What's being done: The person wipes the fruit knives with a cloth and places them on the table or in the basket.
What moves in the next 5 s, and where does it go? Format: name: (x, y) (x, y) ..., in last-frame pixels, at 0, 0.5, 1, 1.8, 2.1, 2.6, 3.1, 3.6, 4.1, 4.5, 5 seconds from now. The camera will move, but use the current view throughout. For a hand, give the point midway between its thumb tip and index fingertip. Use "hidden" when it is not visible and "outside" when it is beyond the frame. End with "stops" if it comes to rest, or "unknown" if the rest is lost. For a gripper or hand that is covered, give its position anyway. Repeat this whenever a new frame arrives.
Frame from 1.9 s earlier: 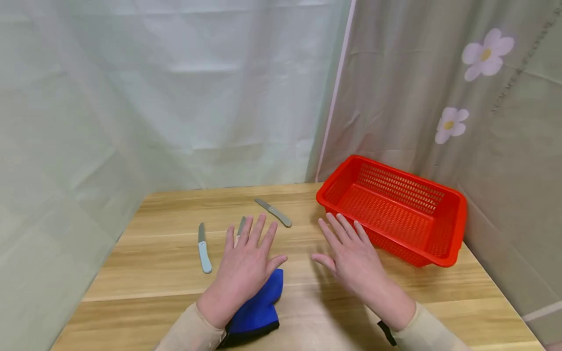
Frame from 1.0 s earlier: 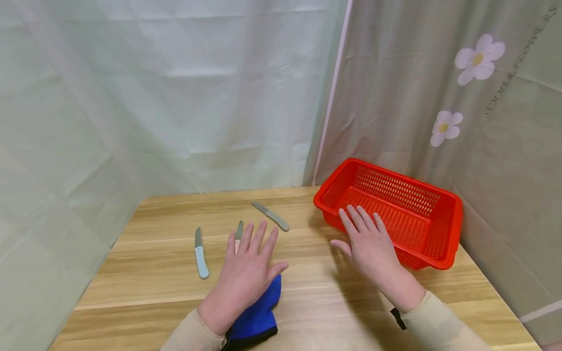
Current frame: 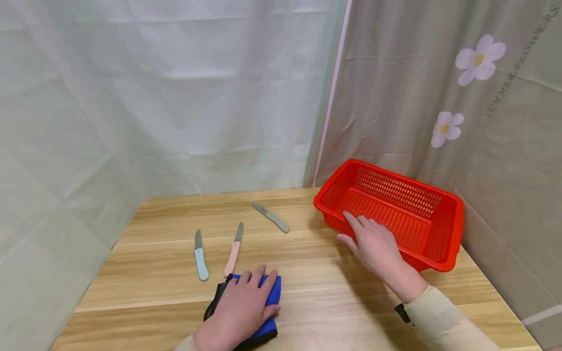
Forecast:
red plastic basket: (389, 214) (385, 210) (380, 206) (371, 201) stops
blue cloth with black trim: (255, 312) (254, 311) (255, 311) (253, 309) (252, 308) (251, 307) (252, 297) (251, 275) (248, 268) (245, 263) (243, 258)
left hand: (271, 291) (271, 298) (271, 299) (269, 299) (267, 298) (265, 295) (265, 283) (261, 257) (258, 248) (251, 243) (247, 239)
right hand: (332, 226) (334, 229) (338, 231) (350, 234) (352, 234) (356, 237) (359, 235) (341, 223) (305, 229) (279, 239) (268, 240)

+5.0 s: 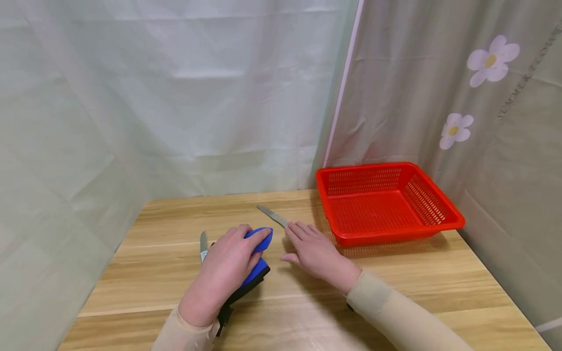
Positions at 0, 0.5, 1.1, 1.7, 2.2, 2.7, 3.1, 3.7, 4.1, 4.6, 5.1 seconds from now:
blue cloth with black trim: (253, 263) (250, 261) (248, 261) (250, 262) (251, 263) (250, 264) (252, 265) (256, 257) (261, 249) (271, 249) (281, 256)
fruit knife with gray-green handle: (278, 218) (278, 218) (282, 223) (292, 237) (291, 237) (291, 236) (291, 237) (294, 235) (296, 233) (306, 227) (307, 229)
left hand: (255, 243) (252, 240) (248, 240) (251, 242) (252, 242) (253, 243) (254, 244) (256, 236) (261, 226) (269, 226) (283, 235)
right hand: (275, 243) (266, 236) (272, 244) (284, 260) (283, 241) (286, 244) (289, 240) (290, 239) (291, 239) (299, 232) (301, 234)

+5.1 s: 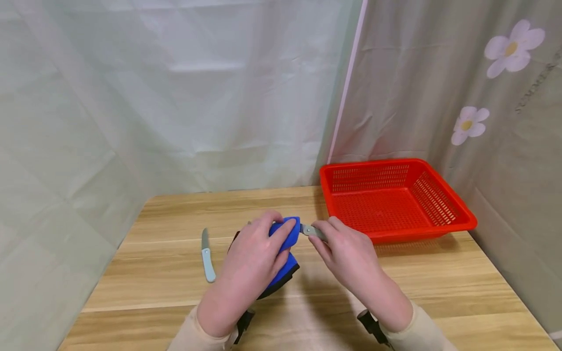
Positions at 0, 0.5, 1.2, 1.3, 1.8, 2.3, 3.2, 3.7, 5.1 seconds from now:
blue cloth with black trim: (281, 258) (283, 263) (272, 256) (270, 254) (260, 250) (276, 257) (284, 264) (278, 260) (259, 249)
left hand: (283, 236) (287, 241) (274, 234) (271, 232) (260, 226) (277, 233) (286, 240) (279, 236) (258, 224)

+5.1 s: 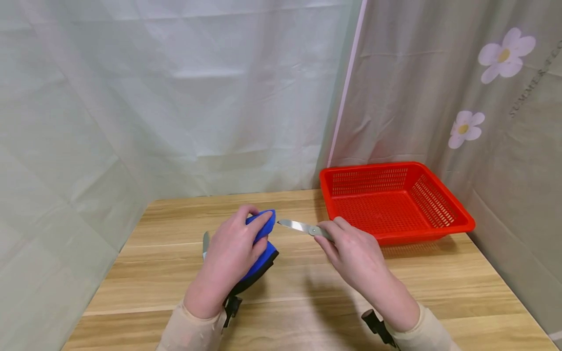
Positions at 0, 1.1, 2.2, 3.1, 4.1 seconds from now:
blue cloth with black trim: (261, 250) (261, 249) (269, 253) (284, 264) (280, 262)
left hand: (260, 225) (259, 224) (270, 229) (287, 241) (283, 239)

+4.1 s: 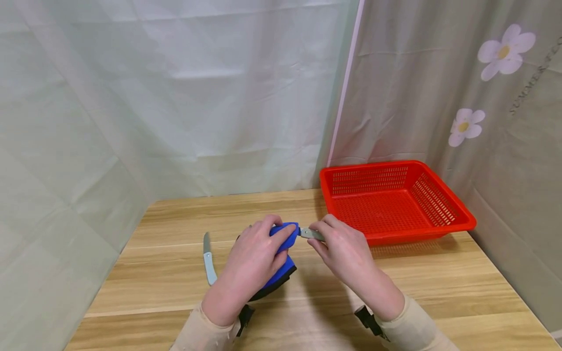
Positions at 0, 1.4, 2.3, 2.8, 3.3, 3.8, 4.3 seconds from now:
blue cloth with black trim: (280, 262) (264, 253) (272, 256) (283, 263) (282, 264) (276, 260) (270, 256)
left hand: (283, 239) (265, 229) (273, 232) (285, 240) (285, 241) (278, 237) (271, 233)

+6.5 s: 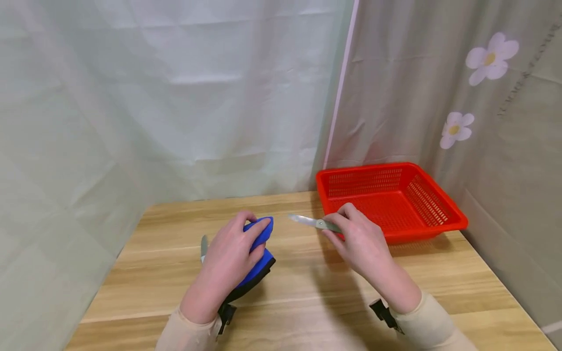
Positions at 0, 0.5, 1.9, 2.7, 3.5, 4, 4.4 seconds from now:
blue cloth with black trim: (258, 256) (260, 269) (267, 279) (272, 284) (274, 286) (275, 287) (270, 285)
fruit knife with gray-green handle: (320, 223) (333, 218) (348, 203) (341, 209) (339, 212) stops
left hand: (257, 232) (262, 244) (270, 256) (276, 262) (279, 265) (279, 266) (274, 264)
right hand: (315, 230) (328, 226) (345, 214) (337, 218) (336, 226) stops

